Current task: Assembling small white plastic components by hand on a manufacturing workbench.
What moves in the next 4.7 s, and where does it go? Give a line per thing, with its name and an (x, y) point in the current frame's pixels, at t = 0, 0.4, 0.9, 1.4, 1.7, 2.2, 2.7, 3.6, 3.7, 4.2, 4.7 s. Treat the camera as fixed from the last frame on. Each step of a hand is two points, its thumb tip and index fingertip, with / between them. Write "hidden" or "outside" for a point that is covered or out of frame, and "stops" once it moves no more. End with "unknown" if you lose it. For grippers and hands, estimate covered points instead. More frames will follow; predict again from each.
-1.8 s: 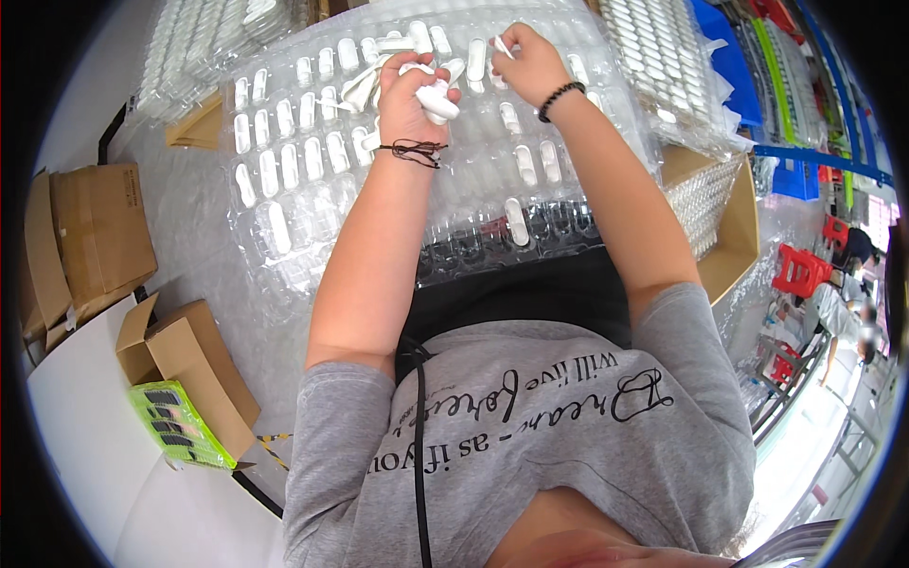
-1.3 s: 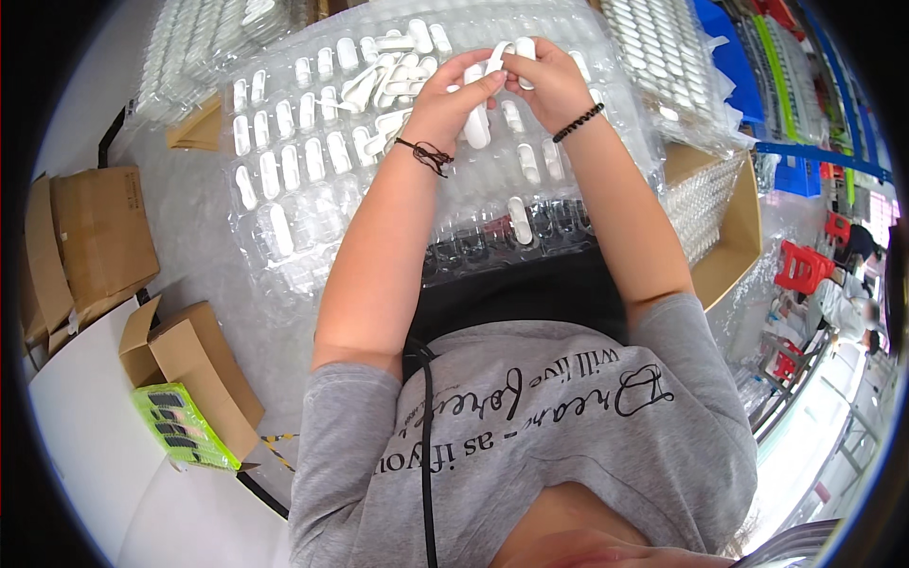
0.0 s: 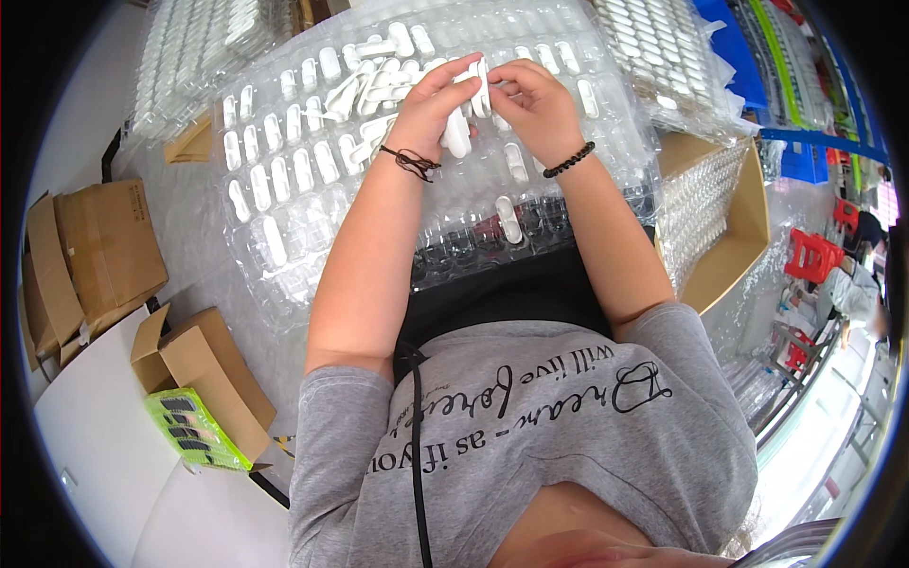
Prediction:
bunch of white plastic pieces: (467, 94) (466, 92) (463, 106) (465, 109) (459, 113) (442, 99) (455, 98) (460, 103) (459, 103) (463, 103) (471, 104)
white oblong plastic piece: (483, 85) (477, 87) (480, 89) (477, 98) (474, 92) (451, 78) (466, 88) hidden hidden hidden hidden
white oblong plastic shell: (457, 133) (459, 134) (457, 175) (457, 175) (457, 175) (448, 185) (523, 147) (488, 150) (487, 150) (493, 144) (507, 145)
left hand: (476, 82)/(478, 64) (471, 81)/(473, 64) (478, 83)/(477, 66) (483, 89)/(482, 71) (473, 82)/(483, 67) (433, 69)/(446, 46) (447, 83)/(451, 53) (472, 80)/(466, 70) (470, 81)/(463, 71) (474, 86)/(471, 76) (488, 94)/(484, 78)
right hand: (491, 95)/(489, 83) (483, 104)/(481, 89) (490, 101)/(487, 86) (483, 113)/(480, 94) (481, 107)/(481, 92) (470, 190)/(454, 165) (524, 130)/(524, 129) (476, 114)/(496, 132) (474, 115)/(494, 133) (481, 107)/(485, 126) (491, 103)/(483, 120)

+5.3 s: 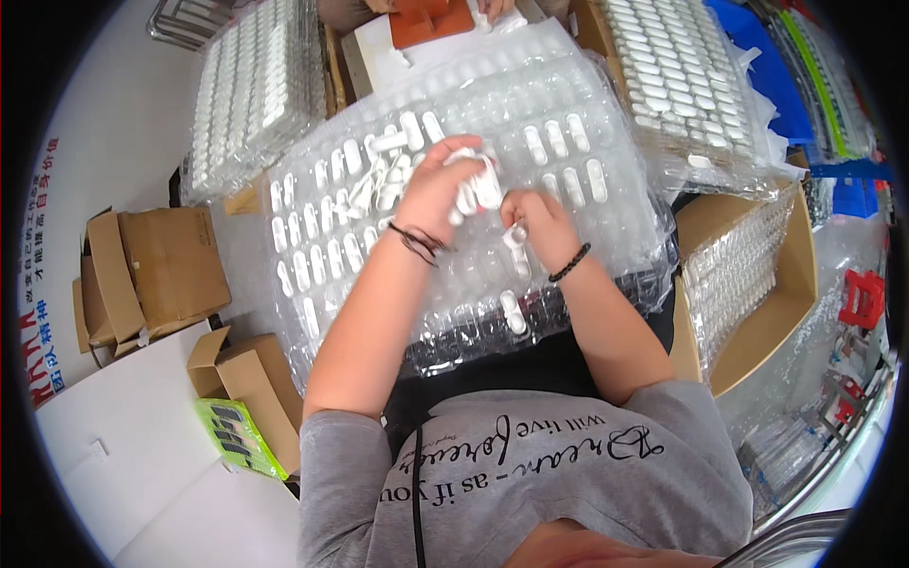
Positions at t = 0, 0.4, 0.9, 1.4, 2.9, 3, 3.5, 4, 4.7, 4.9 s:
bunch of white plastic pieces: (474, 187) (428, 57) (426, 48) (426, 48) (426, 48) (426, 48) hidden hidden hidden hidden
white oblong plastic shell: (514, 236) (502, 243) (485, 196) hidden hidden hidden hidden hidden hidden hidden
white oblong plastic piece: hidden hidden hidden (342, 257) (342, 257) (350, 264) (385, 228) (422, 193) (419, 180) (419, 177)
white oblong plastic piece: hidden hidden hidden hidden (459, 210) (462, 214) (463, 218) (478, 214) (425, 224) (414, 210)
left hand: (478, 162)/(476, 140) (426, 32)/(423, 32) (362, 79)/(375, 74) (336, 329)/(324, 298) (343, 341)/(329, 312) (342, 339)/(327, 309) (403, 332)/(404, 293) (413, 248)/(408, 235) (390, 227)/(390, 208) (389, 226)/(391, 209)
right hand: (511, 203)/(504, 221) (508, 213)/(502, 226) (500, 179)/(497, 182) (449, 41)/(451, 31) (468, 215)/(459, 201) (471, 214)/(464, 201) (478, 215)/(468, 212) (466, 218)/(463, 215) (441, 233)/(444, 224) (423, 233)/(430, 224)

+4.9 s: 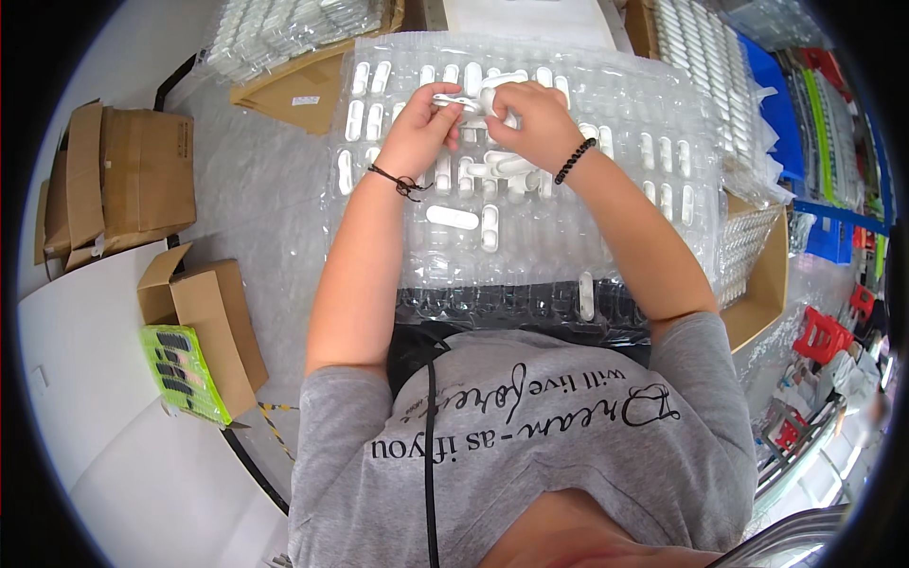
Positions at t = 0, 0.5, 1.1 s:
white oblong plastic piece: (457, 101) (467, 107) (477, 106)
right hand: (493, 126)/(500, 120) (498, 122)/(485, 110) (499, 112)/(500, 100)

